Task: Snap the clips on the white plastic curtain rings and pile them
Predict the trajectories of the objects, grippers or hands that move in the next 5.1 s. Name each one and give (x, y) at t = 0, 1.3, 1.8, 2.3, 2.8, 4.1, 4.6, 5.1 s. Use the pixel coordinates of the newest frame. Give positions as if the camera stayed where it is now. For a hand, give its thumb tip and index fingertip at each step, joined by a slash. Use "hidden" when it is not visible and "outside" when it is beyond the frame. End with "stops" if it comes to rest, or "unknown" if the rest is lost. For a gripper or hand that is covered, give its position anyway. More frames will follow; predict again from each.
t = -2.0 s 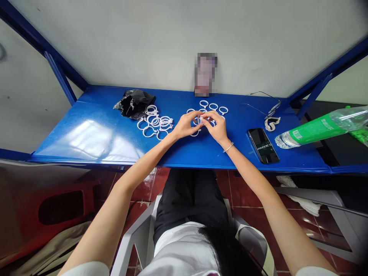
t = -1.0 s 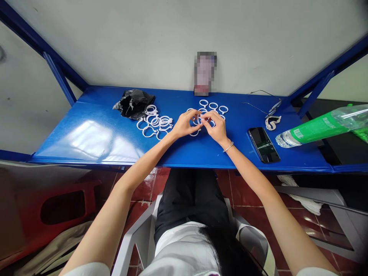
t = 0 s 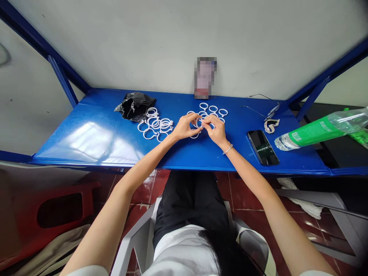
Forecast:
white plastic curtain ring: (197, 123) (181, 116) (185, 115) stops
white plastic curtain ring: hidden hidden hidden (166, 125) (185, 128) (193, 123) stops
left hand: (204, 128)/(202, 121) (182, 118)/(182, 109) (178, 113)/(178, 107) (166, 121)/(167, 121) (186, 125)/(187, 126) (199, 128)/(197, 121) stops
right hand: (202, 122)/(203, 126) (201, 122)/(200, 125) (200, 122)/(199, 126) (200, 125)/(199, 127) (196, 127)/(195, 126) (201, 123)/(200, 125) stops

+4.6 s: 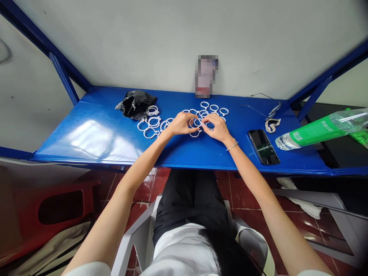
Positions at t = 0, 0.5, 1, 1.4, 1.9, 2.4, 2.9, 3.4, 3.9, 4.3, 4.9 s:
white plastic curtain ring: (195, 123) (195, 122) (198, 116) (199, 117) (198, 117) (197, 119) stops
left hand: (199, 128)/(199, 121) (200, 127)/(200, 119) (203, 123)/(199, 117) (202, 117)/(192, 126) (201, 114)/(191, 124) (205, 126)/(201, 114) (203, 124)/(200, 114) stops

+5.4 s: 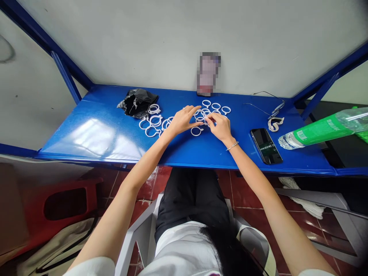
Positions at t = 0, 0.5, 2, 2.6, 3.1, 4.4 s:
white plastic curtain ring: hidden (171, 123) (197, 119) stops
left hand: (202, 122)/(200, 108) (172, 118)/(174, 116) (200, 125)/(200, 114) stops

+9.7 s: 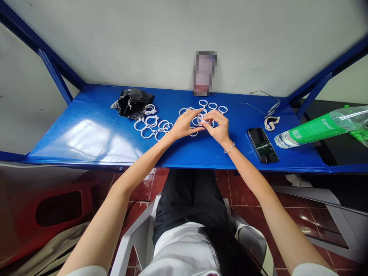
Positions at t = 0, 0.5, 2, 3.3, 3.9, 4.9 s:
white plastic curtain ring: hidden hidden hidden (167, 126) (166, 125) (195, 116)
left hand: (205, 128)/(204, 111) (205, 126)/(204, 116) (206, 127)/(205, 119) (179, 112)/(177, 113) (164, 122)/(167, 123) (200, 124)/(198, 110)

